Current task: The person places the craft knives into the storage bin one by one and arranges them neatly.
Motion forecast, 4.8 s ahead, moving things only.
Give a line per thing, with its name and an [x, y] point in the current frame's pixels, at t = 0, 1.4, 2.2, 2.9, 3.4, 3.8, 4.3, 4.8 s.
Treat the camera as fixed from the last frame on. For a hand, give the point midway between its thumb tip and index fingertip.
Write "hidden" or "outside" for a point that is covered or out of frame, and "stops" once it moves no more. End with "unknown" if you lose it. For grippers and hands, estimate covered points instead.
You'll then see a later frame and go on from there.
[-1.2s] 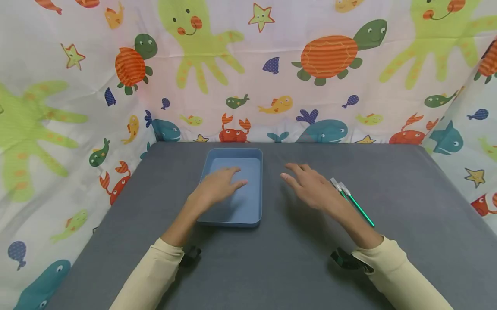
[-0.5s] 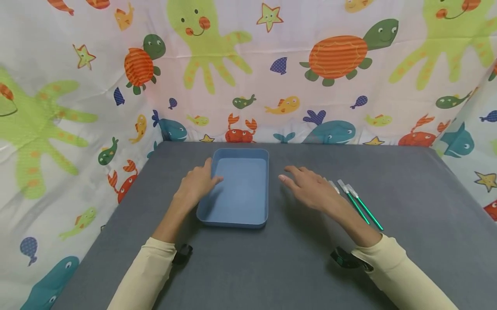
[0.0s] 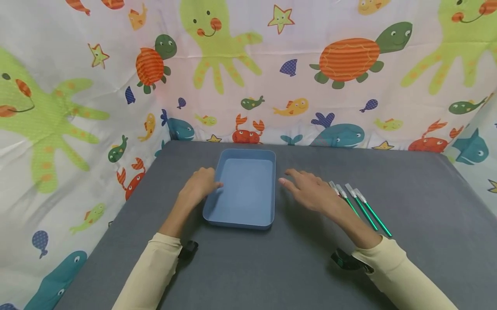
red craft knife with clear cap: [344, 203] [344, 203] [343, 203] [340, 199] [306, 190] [280, 189] [244, 198] [230, 201]
right hand: [285, 176] [339, 197] [342, 202] [337, 198] [305, 189] [278, 187] [243, 196] [229, 197]

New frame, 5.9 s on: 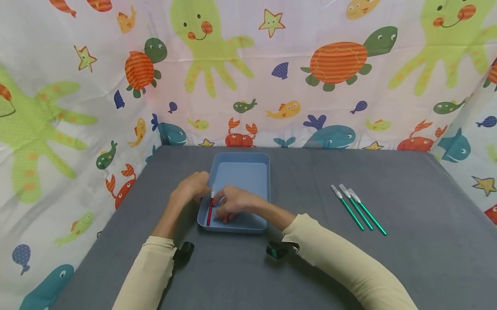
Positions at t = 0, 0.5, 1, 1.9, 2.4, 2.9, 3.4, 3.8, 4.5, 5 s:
green craft knife with clear cap: [347, 208] [347, 208] [347, 208] [347, 208] [347, 208] [345, 207] [341, 204] [309, 190] [254, 191] [235, 200]
right hand: [217, 210] [233, 203] [276, 185] [340, 192] [344, 202] [341, 204] [338, 200] [308, 187] [255, 189] [235, 197]

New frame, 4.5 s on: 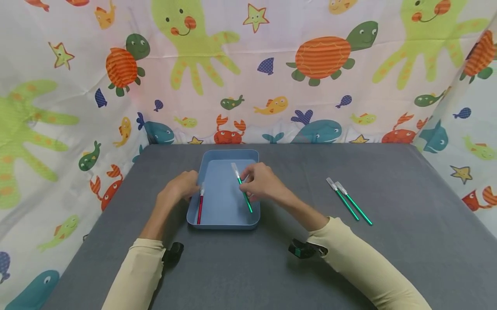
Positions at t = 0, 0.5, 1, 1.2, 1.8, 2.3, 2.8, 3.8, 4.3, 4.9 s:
green craft knife with clear cap: [242, 188] [224, 197] [210, 204] [208, 203] stops
right hand: [244, 185] [224, 194] [210, 201] [209, 202] [208, 203] [209, 204] [234, 185] [316, 181] [333, 186] [338, 197]

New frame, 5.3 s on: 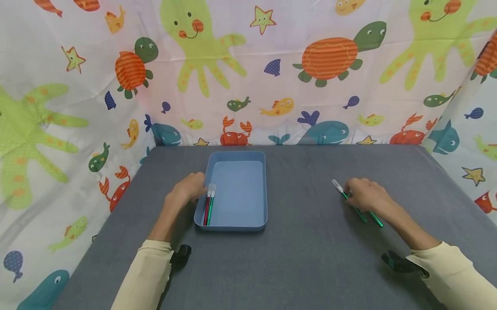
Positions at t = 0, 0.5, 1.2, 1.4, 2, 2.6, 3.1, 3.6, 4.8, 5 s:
green craft knife with clear cap: [349, 201] [349, 201] [349, 201] [349, 201] [344, 200] [340, 197] [329, 194] [297, 190] [227, 205] [229, 205]
right hand: [346, 197] [347, 198] [346, 197] [345, 197] [340, 197] [337, 194] [326, 190] [297, 188] [229, 206] [228, 203]

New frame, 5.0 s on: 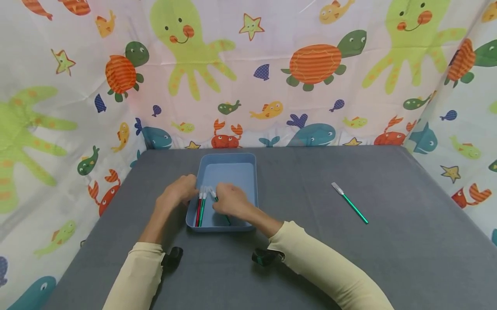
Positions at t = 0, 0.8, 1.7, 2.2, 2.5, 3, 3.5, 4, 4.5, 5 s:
green craft knife with clear cap: [221, 206] [207, 206] stops
right hand: [219, 204] [212, 208] [208, 199] [225, 187] [242, 181] [281, 181] [318, 181] [342, 188] [345, 197] [346, 199]

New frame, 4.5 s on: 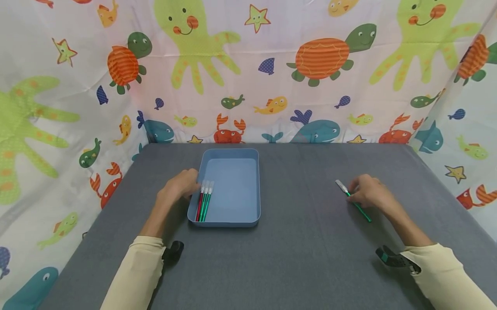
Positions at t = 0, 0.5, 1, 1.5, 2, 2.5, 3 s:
green craft knife with clear cap: [353, 201] [353, 201] [349, 194] [335, 191] [309, 186] [274, 187] [237, 191]
right hand: [349, 196] [349, 197] [346, 191] [331, 187] [305, 182] [272, 183] [237, 188]

